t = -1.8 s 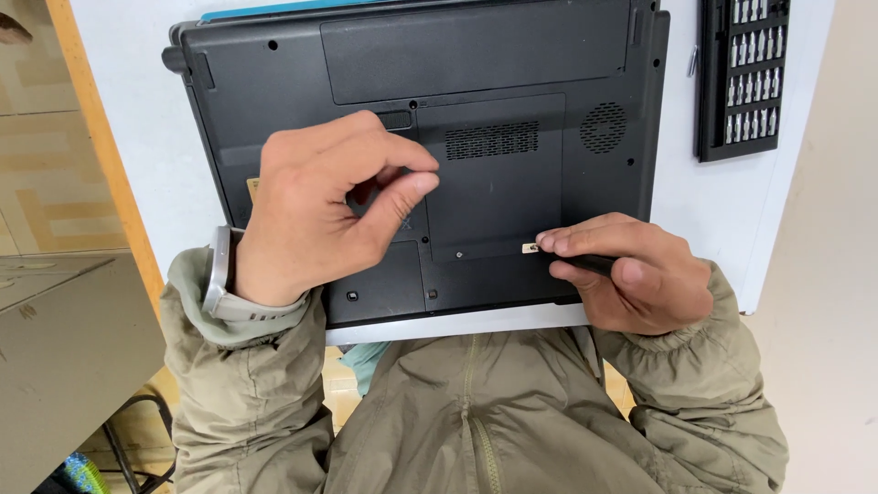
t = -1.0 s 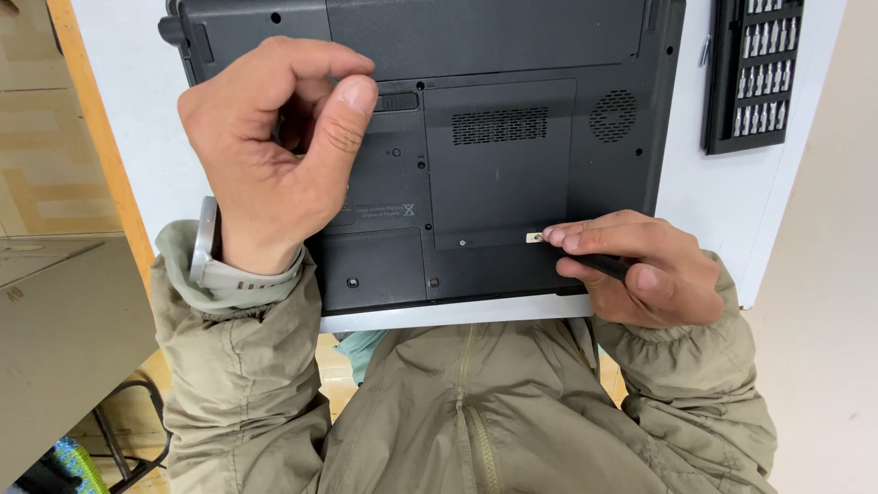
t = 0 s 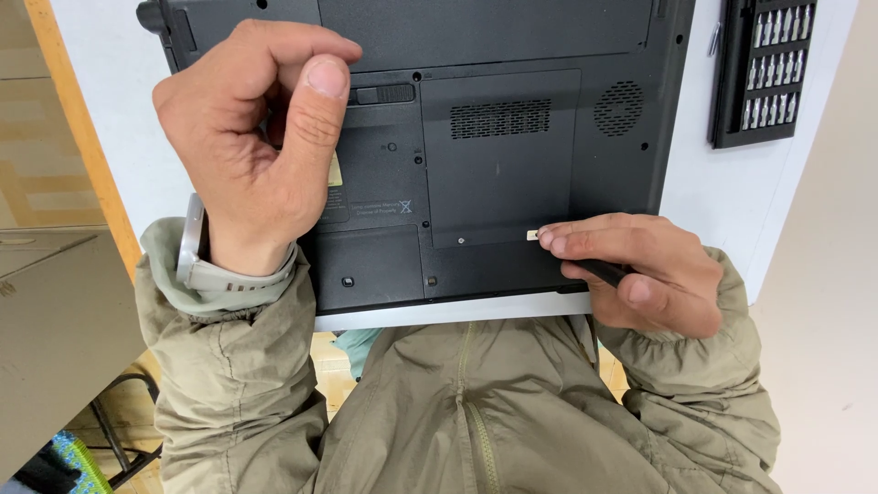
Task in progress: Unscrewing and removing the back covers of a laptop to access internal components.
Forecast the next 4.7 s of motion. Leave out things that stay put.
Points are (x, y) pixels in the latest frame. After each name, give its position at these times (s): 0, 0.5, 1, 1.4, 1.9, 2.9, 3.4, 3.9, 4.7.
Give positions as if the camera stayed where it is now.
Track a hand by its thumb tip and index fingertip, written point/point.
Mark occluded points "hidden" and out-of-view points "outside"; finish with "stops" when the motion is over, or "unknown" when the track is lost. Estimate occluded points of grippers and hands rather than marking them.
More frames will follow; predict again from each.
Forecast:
black precision screwdriver: (604, 270) (600, 270) (601, 271) (589, 279) (546, 264) (503, 279) (504, 276) (517, 274) (500, 273)
left hand: (331, 57)/(352, 61) (328, 62)/(357, 61) (324, 58)/(359, 63) (319, 61)/(356, 61) (301, 53)/(347, 63) (286, 53)/(346, 65) stops
right hand: (616, 287)/(586, 253) (611, 280)/(569, 251) (561, 262)/(616, 282) (608, 298)/(560, 253) (527, 270)/(597, 261) (495, 269)/(523, 300) (493, 274)/(523, 295) (533, 285)/(493, 251) (513, 289)/(486, 259)

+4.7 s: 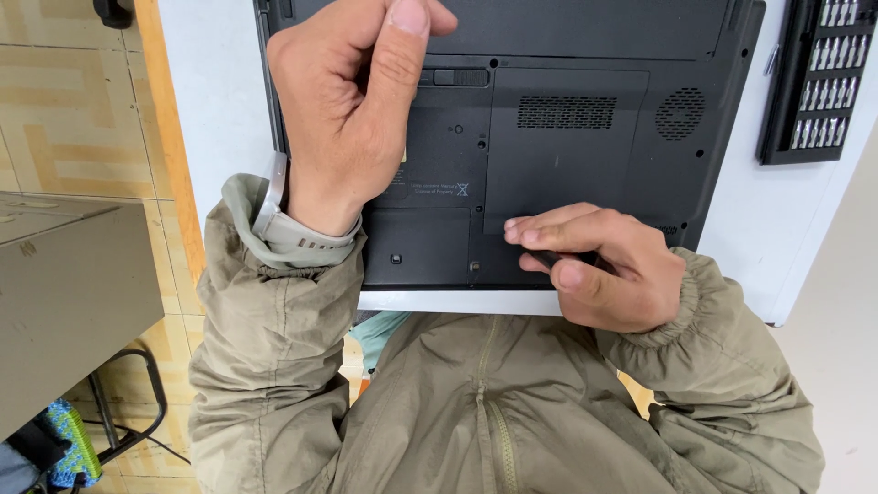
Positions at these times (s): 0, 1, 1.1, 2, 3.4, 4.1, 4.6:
black precision screwdriver: (551, 258) (544, 252) (548, 243) (548, 238) (556, 253) (557, 250) (569, 251)
left hand: (408, 5)/(449, 27) (410, 5)/(451, 34) (412, 9)/(453, 36) (413, 6)/(453, 35) (473, 99)/(499, 89) (495, 219)/(505, 215) (498, 222)/(506, 218)
right hand: (564, 274)/(537, 244) (555, 254)/(518, 230) (496, 257)/(546, 249) (507, 254)/(573, 234) (540, 237)/(582, 261) (525, 247)/(581, 259) (545, 241)/(599, 262)

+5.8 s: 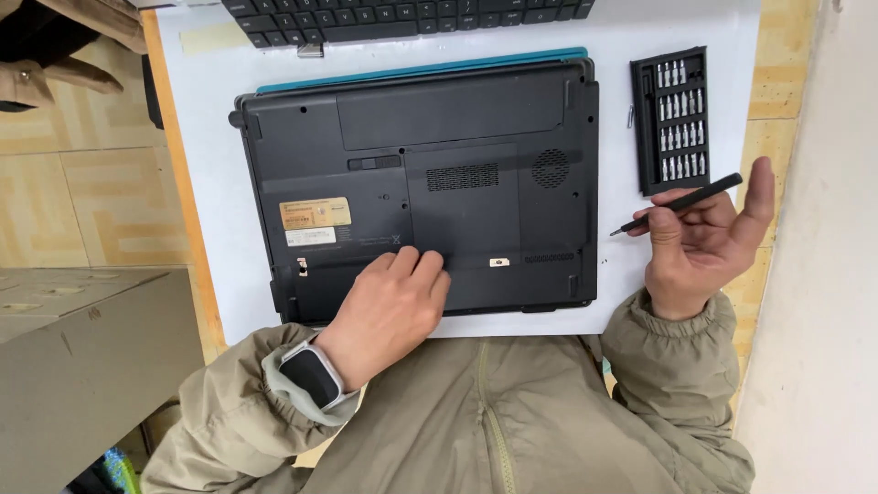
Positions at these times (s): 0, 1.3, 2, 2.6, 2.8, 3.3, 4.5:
black precision screwdriver: (679, 203) (614, 203) (606, 228) (615, 220) (611, 217) (589, 256) (538, 256)
left hand: (412, 277)/(420, 304) (286, 292)/(285, 277) (311, 285)/(277, 262) (314, 283)/(293, 278) (292, 279)/(277, 278) (263, 278)/(261, 273) (269, 271)/(272, 274)
right hand: (658, 202)/(765, 169) (607, 221)/(620, 191) (602, 226)/(670, 199) (610, 217)/(684, 206) (605, 215)/(688, 201) (581, 260)/(666, 268) (527, 266)/(564, 259)

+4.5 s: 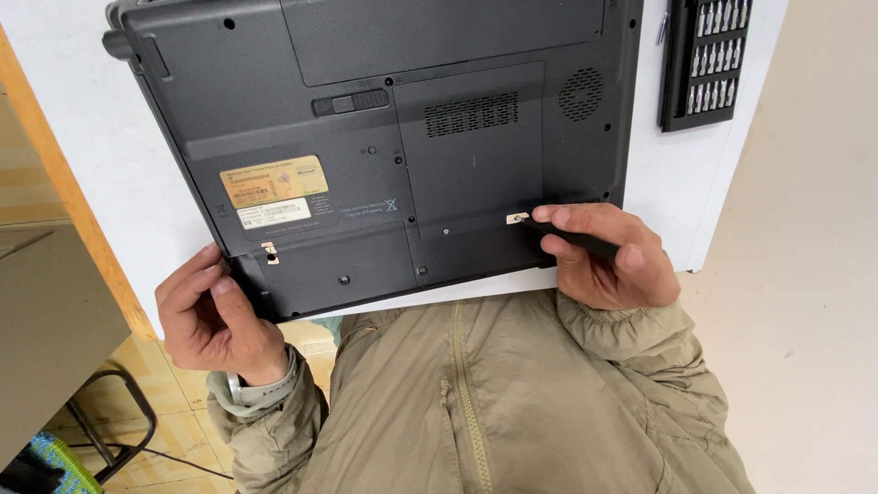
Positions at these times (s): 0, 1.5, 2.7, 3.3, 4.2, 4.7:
right hand: (551, 243)/(626, 253) (542, 237)/(609, 277) (554, 245)/(597, 269) (546, 233)/(614, 254) (558, 244)/(614, 264) (541, 240)/(622, 266)

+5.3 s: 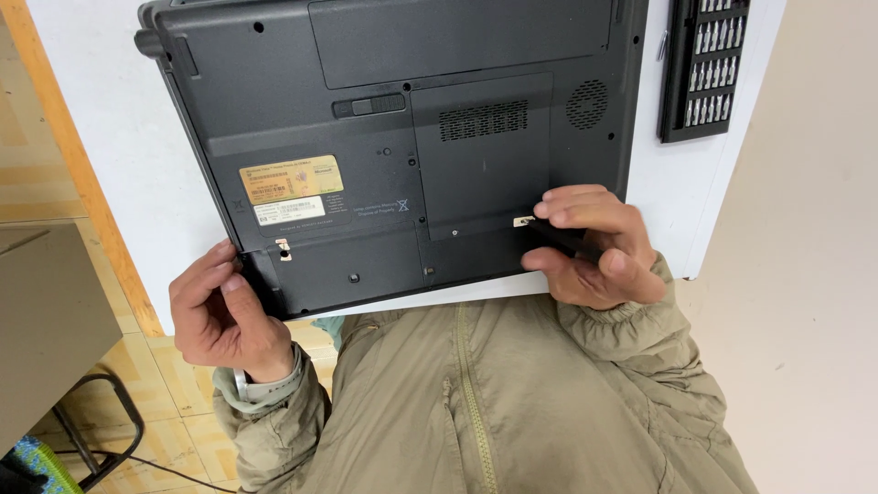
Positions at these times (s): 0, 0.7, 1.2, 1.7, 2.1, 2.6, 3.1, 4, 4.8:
left hand: (226, 272)/(232, 273) (356, 251)/(315, 200) (460, 233)/(441, 209) (480, 202)/(479, 203) (505, 232)/(492, 233) (507, 237)/(490, 247) (503, 242)/(488, 250) (503, 248)/(486, 268) (503, 247)/(487, 266)
right hand: (530, 247)/(618, 266) (566, 227)/(625, 261) (537, 236)/(623, 261) (566, 218)/(630, 253) (570, 226)/(630, 252) (531, 246)/(619, 268) (615, 249)/(562, 225) (539, 232)/(625, 258) (573, 237)/(639, 254)

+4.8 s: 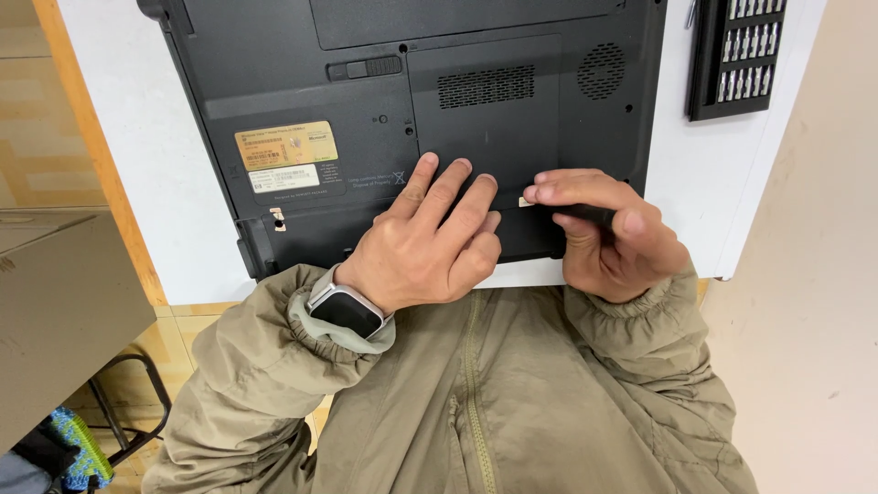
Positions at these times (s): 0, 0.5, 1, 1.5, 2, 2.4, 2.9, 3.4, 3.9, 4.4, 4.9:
black precision screwdriver: (584, 213) (589, 210) (599, 201) (649, 176) hidden hidden hidden hidden hidden hidden hidden
black vented laptop cover panel: (486, 126) (486, 126) (486, 126) (486, 126) (486, 126) (486, 126) (486, 133) (487, 135) (492, 131) (496, 138) (513, 153)
left hand: (497, 222)/(479, 241) (498, 224)/(481, 248) (495, 234)/(492, 247) (506, 234)/(496, 263) (511, 241)/(501, 272) (514, 234)/(499, 255) (518, 235)/(504, 256) (520, 240)/(501, 265) (424, 181)/(459, 147) (447, 213)/(458, 201) (474, 273)/(484, 252)
right hand: (575, 211)/(639, 217) (559, 205)/(642, 218) (571, 208)/(656, 191) (626, 193)/(628, 141) (556, 208)/(546, 193) (569, 219)/(553, 201) (570, 220)/(553, 201) (580, 225)/(555, 204) (584, 211)/(572, 191) (573, 211)/(572, 192) (596, 224)/(577, 216)

